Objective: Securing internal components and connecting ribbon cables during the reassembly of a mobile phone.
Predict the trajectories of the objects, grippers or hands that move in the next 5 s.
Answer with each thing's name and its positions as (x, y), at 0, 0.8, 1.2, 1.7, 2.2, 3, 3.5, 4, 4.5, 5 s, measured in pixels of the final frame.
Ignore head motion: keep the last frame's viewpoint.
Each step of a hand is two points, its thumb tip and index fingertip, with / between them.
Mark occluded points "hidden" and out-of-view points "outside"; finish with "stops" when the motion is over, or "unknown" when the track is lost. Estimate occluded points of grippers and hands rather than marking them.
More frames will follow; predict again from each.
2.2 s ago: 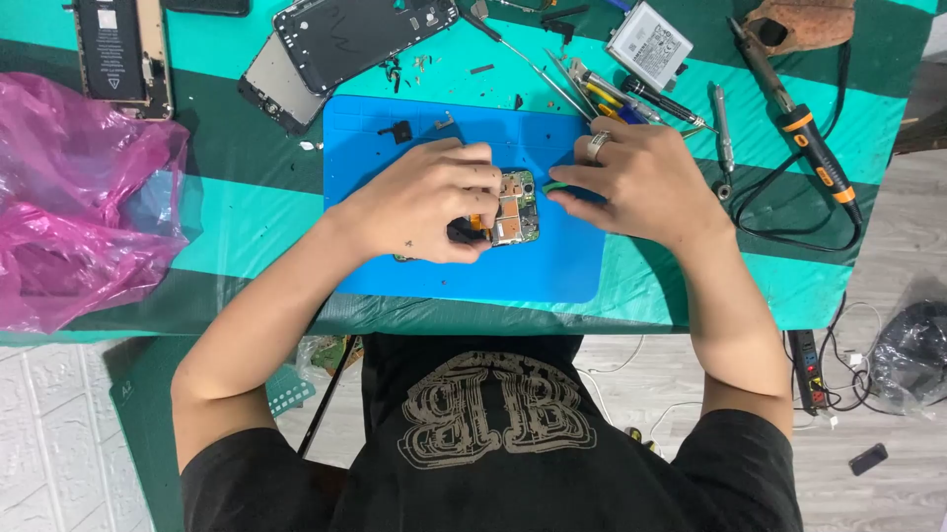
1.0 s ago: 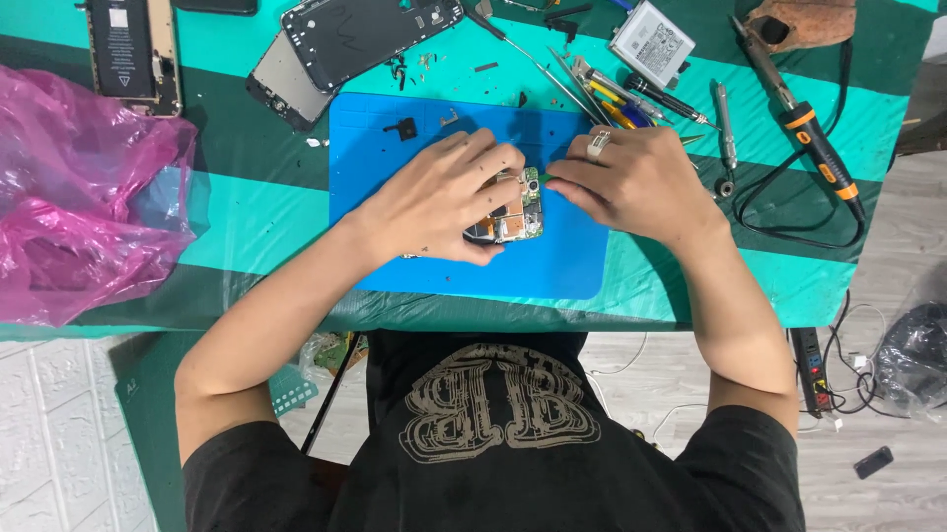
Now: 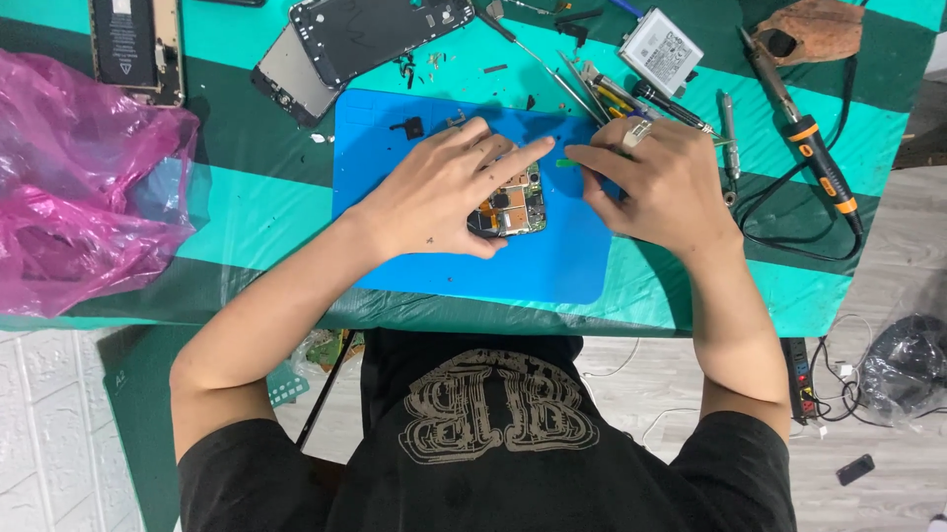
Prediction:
green plastic spudger: (571, 163) (602, 154) (649, 187) (611, 192) (604, 178) (584, 183) (585, 177) (590, 176) stops
left hand: (502, 243)/(548, 140) (483, 261)/(529, 109) (478, 263)/(540, 120) (490, 263)/(541, 138) (427, 122)/(453, 111) (463, 149)/(483, 135) (383, 104)/(445, 80) (404, 108)/(451, 77) (407, 110)/(461, 52) (401, 104)/(467, 53)
right hand: (578, 161)/(575, 164) (579, 154)/(592, 155) (572, 149)/(600, 168) (554, 159)/(562, 157) (543, 173)/(549, 160) (534, 178)/(532, 165) (543, 171)/(536, 163) stops

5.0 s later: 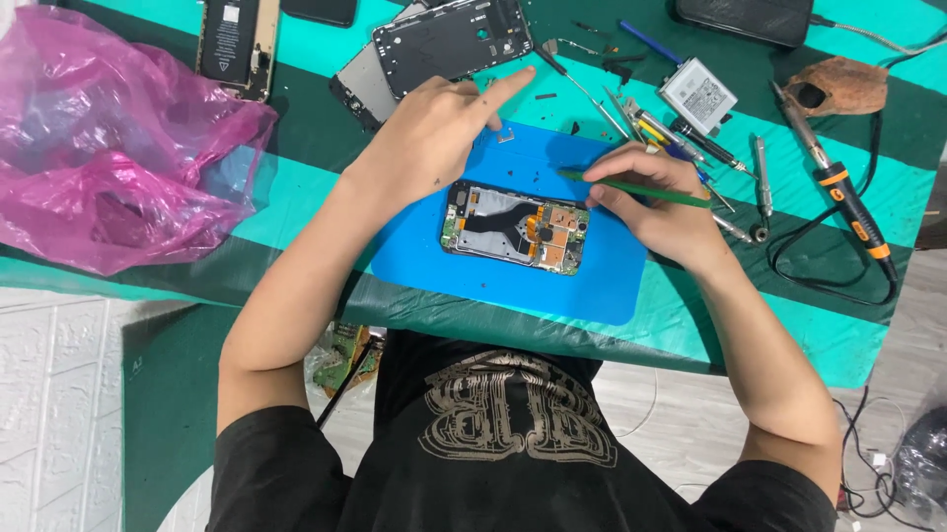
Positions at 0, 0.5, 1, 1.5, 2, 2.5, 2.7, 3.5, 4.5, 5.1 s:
green plastic spudger: (638, 189) (636, 189) (637, 188) (639, 188) (641, 188) (640, 185) (641, 188) (615, 203) (627, 198) (634, 198)
left hand: (458, 118)/(526, 73) (462, 121)/(526, 77) (468, 119)/(523, 73) (465, 117)/(529, 79) (478, 118)/(531, 78) (491, 95)/(516, 47) (441, 78)/(503, 35) (513, 147)/(524, 151) (538, 163)/(537, 153) (517, 131)/(519, 132)
right hand: (589, 188)/(584, 179) (587, 190)/(580, 179) (589, 187)/(582, 178) (589, 187)/(584, 178) (592, 184)/(587, 177) (597, 174)/(594, 170) (597, 174)/(597, 172) (569, 198)/(575, 189) (583, 190)/(590, 178) (592, 185)/(595, 175)

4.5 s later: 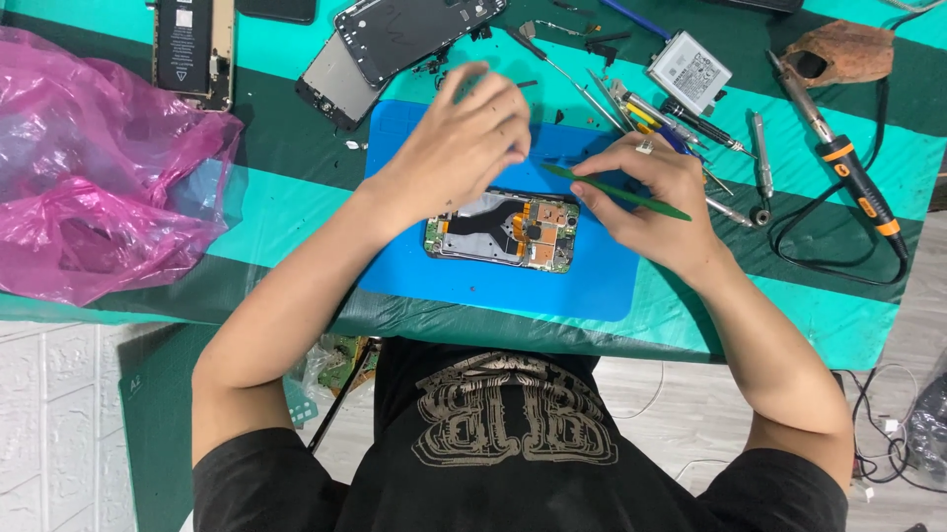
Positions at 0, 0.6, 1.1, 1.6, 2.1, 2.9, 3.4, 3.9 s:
green plastic spudger: (617, 191) (625, 191) (627, 187) (624, 189) (619, 177) (583, 185) (591, 198) (591, 182)
black phone back frame: (419, 22) (419, 22) (419, 22) (411, 34) (402, 44) stops
left hand: (522, 156)/(521, 147) (496, 126)/(498, 127) (491, 147)/(485, 157) (431, 60)/(481, 9) (484, 242)/(499, 204) (527, 250)/(533, 203) (519, 277)/(550, 202) (520, 266)/(553, 169)
right hand: (570, 184)/(576, 171) (579, 179)/(582, 168) (580, 175)/(586, 164) (579, 175)/(581, 171) (579, 178)/(589, 167) (584, 185)/(591, 170) (572, 212)/(604, 189) (590, 177)/(586, 172)

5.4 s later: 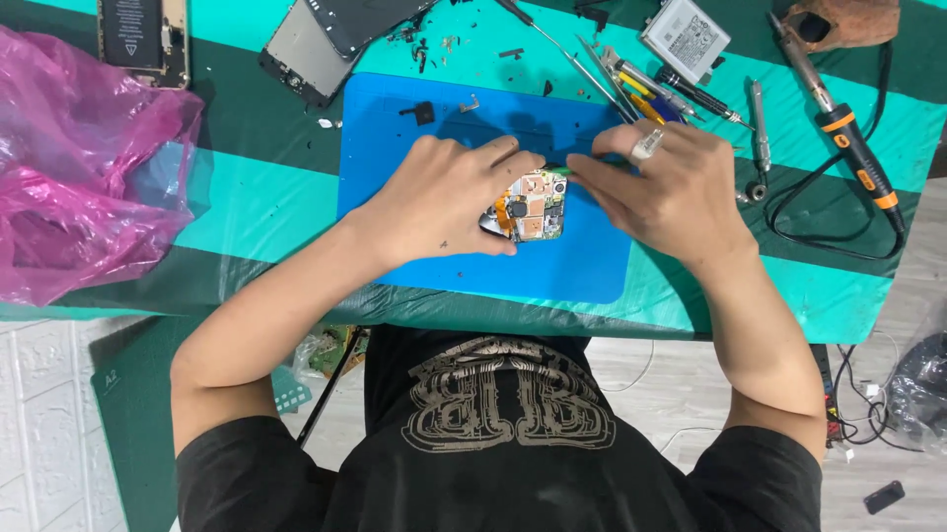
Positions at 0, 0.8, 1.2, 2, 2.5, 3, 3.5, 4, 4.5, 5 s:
green plastic spudger: (565, 170) (658, 151) (656, 152) (672, 146) (680, 145) (671, 147) (679, 147) (675, 148) (675, 153) (689, 153)
right hand: (568, 169)/(571, 164) (572, 171)/(556, 180) (569, 172)/(557, 174) (556, 170)/(539, 191) (548, 167)/(553, 186) (532, 173)/(542, 190) (538, 177)/(550, 189) (534, 174)/(541, 192) (524, 176)/(551, 197) (533, 175)/(560, 194)

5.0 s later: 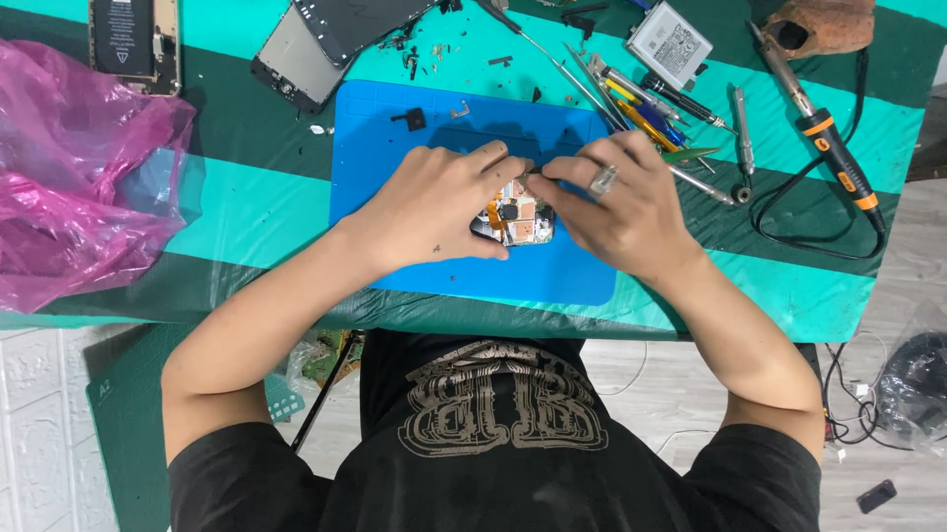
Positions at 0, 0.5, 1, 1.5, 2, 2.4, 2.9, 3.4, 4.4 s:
green plastic spudger: (673, 157) (661, 150) (675, 148) (634, 149) (640, 145) (634, 143) (624, 139) (650, 127) (662, 128)
right hand: (523, 179)/(550, 197) (520, 184)/(539, 198) (548, 184)/(534, 197) (555, 184)/(526, 191) (563, 194)/(533, 184) (555, 206)/(527, 184) (555, 193)/(517, 168) (591, 161)/(537, 152) (578, 155)/(542, 155)

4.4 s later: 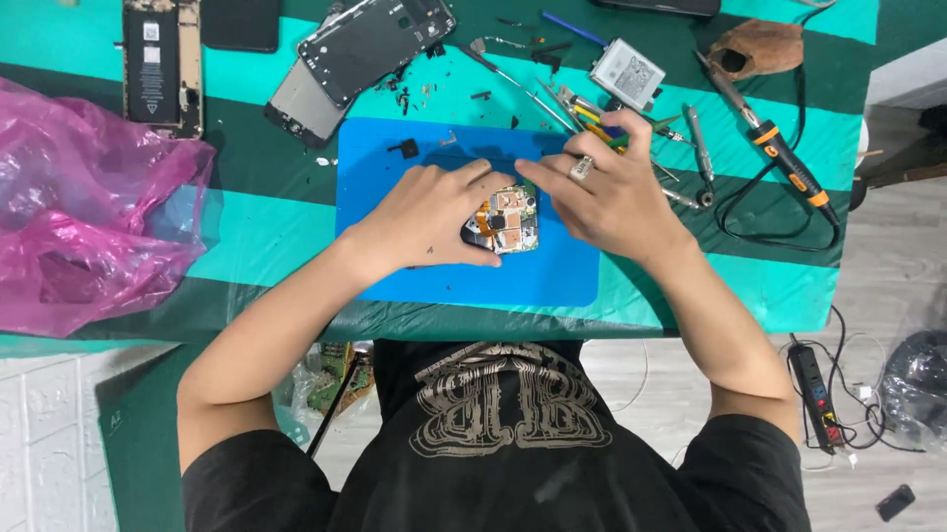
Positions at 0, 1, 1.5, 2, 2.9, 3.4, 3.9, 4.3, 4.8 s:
green plastic spudger: (621, 142) (654, 140) (656, 139) (653, 134) (658, 121) (659, 124) (653, 128) (631, 134) (628, 144)
right hand: (553, 169)/(521, 171) (541, 181)/(543, 189) (541, 184)/(533, 189) (531, 188)/(538, 189) (541, 168)/(548, 170) (540, 184)/(540, 179) (534, 183)/(539, 179) (522, 192)/(524, 187) (538, 188)/(530, 195)

